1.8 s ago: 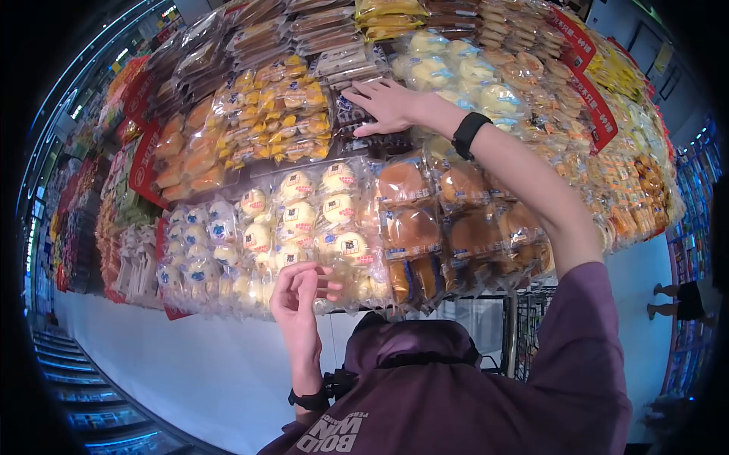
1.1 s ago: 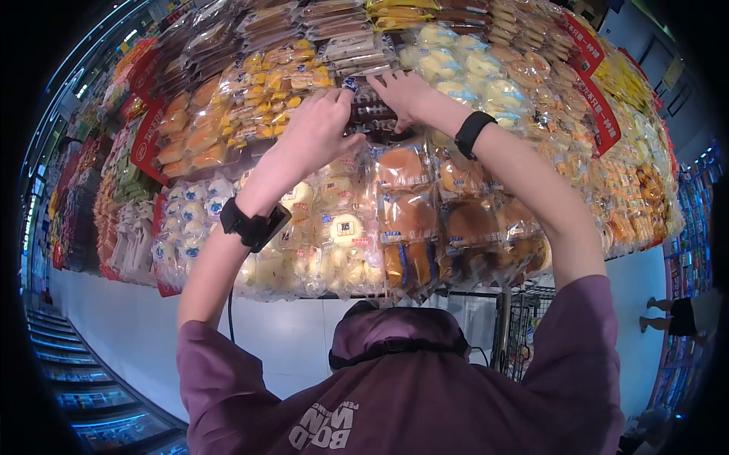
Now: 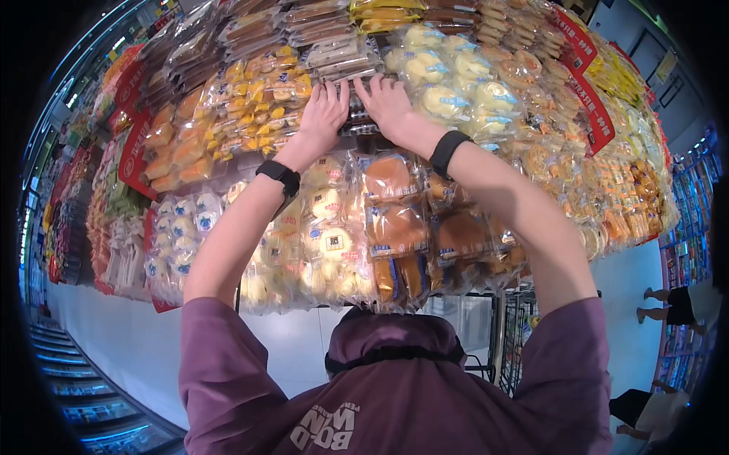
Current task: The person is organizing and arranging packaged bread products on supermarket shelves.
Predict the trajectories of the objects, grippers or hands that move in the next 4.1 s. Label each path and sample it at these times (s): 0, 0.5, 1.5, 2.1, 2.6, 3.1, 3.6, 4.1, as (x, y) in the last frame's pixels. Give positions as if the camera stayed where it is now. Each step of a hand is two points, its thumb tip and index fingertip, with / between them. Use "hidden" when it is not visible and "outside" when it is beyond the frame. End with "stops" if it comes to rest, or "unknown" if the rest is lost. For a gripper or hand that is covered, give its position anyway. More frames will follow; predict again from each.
left hand: (335, 134)/(343, 82) (340, 93)/(316, 46) (320, 78)/(321, 30) (344, 45)/(322, 46) (335, 21)/(335, 40) (333, 34)/(339, 54) (329, 34)/(343, 53) (333, 38)/(320, 21)
right hand: (380, 116)/(358, 77) (362, 67)/(353, 51) (340, 32)/(371, 37) (346, 40)/(384, 30) (349, 38)/(378, 39) (341, 41)/(360, 37) (333, 49)/(346, 36) (337, 54)/(351, 32)

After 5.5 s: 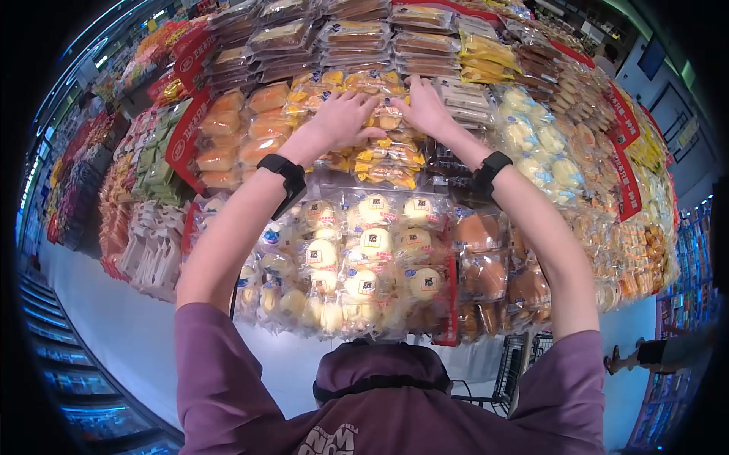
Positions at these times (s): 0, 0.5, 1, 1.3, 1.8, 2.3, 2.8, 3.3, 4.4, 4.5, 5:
left hand: (384, 132)/(374, 98) (345, 129)/(325, 72) (335, 124)/(308, 79) (368, 178)/(359, 105) (362, 167)/(366, 100) (373, 165)/(368, 99) (300, 70)/(286, 86) (323, 76)/(312, 79) (332, 91)/(301, 80) (333, 92)/(302, 80) (330, 90)/(308, 80)
right hand: (388, 101)/(408, 82) (380, 181)/(361, 119) (384, 175)/(355, 123) (400, 179)/(376, 106) (400, 172)/(371, 107) (401, 145)/(373, 106) (375, 184)/(340, 130) (382, 177)/(341, 143) (357, 87)/(359, 70) (358, 88)/(361, 70) (366, 92)/(365, 69)

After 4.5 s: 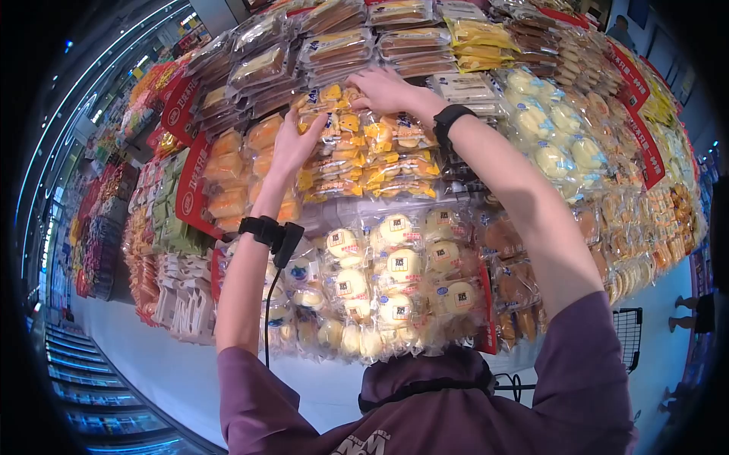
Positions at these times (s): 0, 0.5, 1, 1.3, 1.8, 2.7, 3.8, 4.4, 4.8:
left hand: (326, 117)/(293, 108) (324, 116)/(299, 108) (308, 126)/(291, 122) (309, 125)/(292, 120) (303, 126)/(292, 122) (446, 402)/(462, 397) (560, 362)/(575, 348) (562, 362)/(571, 349) (573, 352)/(571, 348)
right hand: (353, 104)/(352, 84) (362, 107)/(356, 82) (383, 152)/(370, 107) (366, 141)/(360, 109) (362, 121)/(360, 92) (638, 312)/(637, 297) (557, 357)/(568, 346) (555, 356)/(572, 343) (558, 359)/(559, 360)

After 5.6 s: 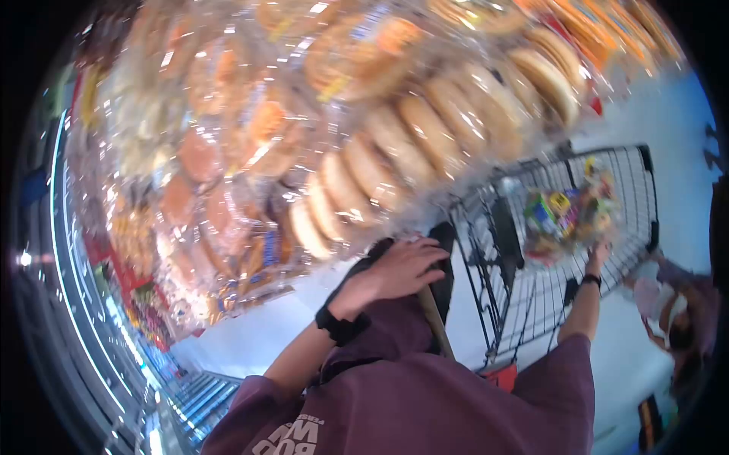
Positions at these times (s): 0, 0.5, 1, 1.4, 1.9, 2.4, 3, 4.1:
white toast bread packet with blue stripe: hidden hidden (596, 262) (559, 301) (155, 350) (159, 334) (158, 330) (156, 325)
left hand: (441, 275)/(446, 254) (439, 281)/(442, 255) (440, 282)/(446, 259) (439, 298)/(437, 292) (173, 406)/(145, 349) (162, 338)/(160, 326) (160, 332)/(155, 320) (163, 326)/(155, 326)
right hand: (603, 235)/(599, 235) (599, 231)/(605, 243) (598, 262)/(607, 264) (566, 308)/(581, 306) (177, 374)/(159, 375) (161, 342)/(141, 320) (141, 322)/(133, 301) (163, 332)/(151, 328)

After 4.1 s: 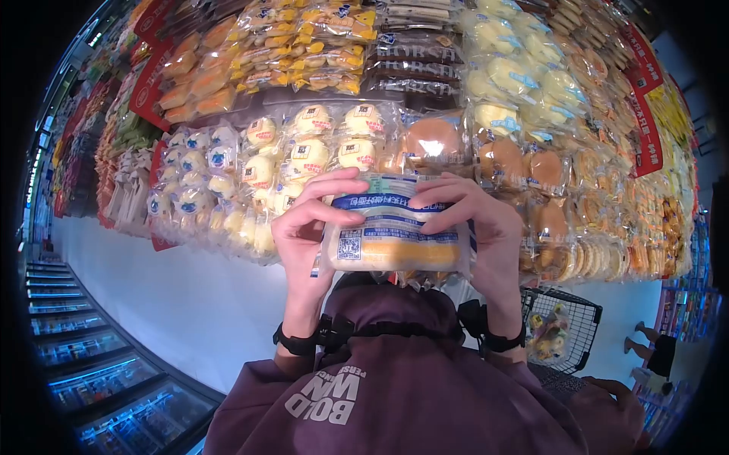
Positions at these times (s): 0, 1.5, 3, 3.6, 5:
white toast bread packet with blue stripe: (399, 225) (444, 179) (444, 180) (454, 176) (452, 174)
left hand: (373, 232)/(360, 220) (419, 208)/(405, 181) (417, 196)/(364, 127) (426, 203)/(373, 131) (439, 208)/(414, 170)
right hand: (420, 248)/(425, 228) (483, 192)/(490, 161) (493, 197)/(488, 175) (496, 206)/(498, 183) (495, 210)/(514, 180)

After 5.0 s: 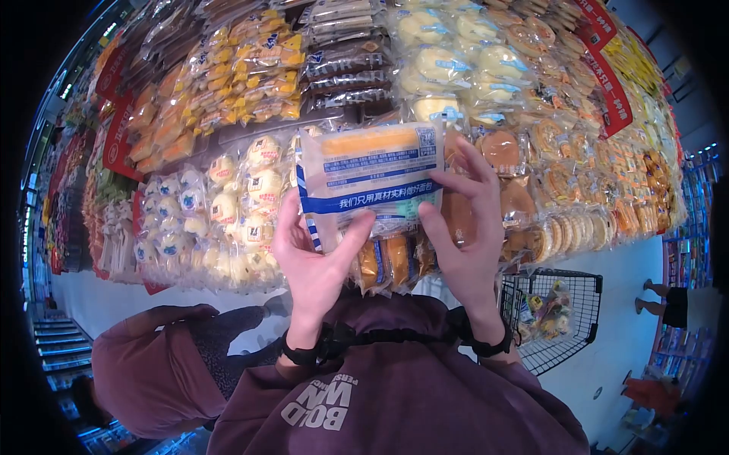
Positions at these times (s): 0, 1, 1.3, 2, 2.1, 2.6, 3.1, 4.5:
white toast bread packet with blue stripe: (371, 182) (422, 206) (404, 194) outside outside (338, 4) (314, 6) (294, 1)
left hand: (367, 217)/(335, 186) (403, 233)/(392, 198) (388, 226)/(384, 201) (257, 204)/(286, 203) (253, 208)/(280, 207) (239, 193)/(264, 194) (223, 210)/(244, 209) (291, 247)/(289, 232)
right hand: (426, 208)/(438, 172) (444, 222)/(468, 173) (404, 255)/(389, 187) outside outside (312, 12)/outside (262, 45)/(260, 18) (560, 296)/(549, 296)

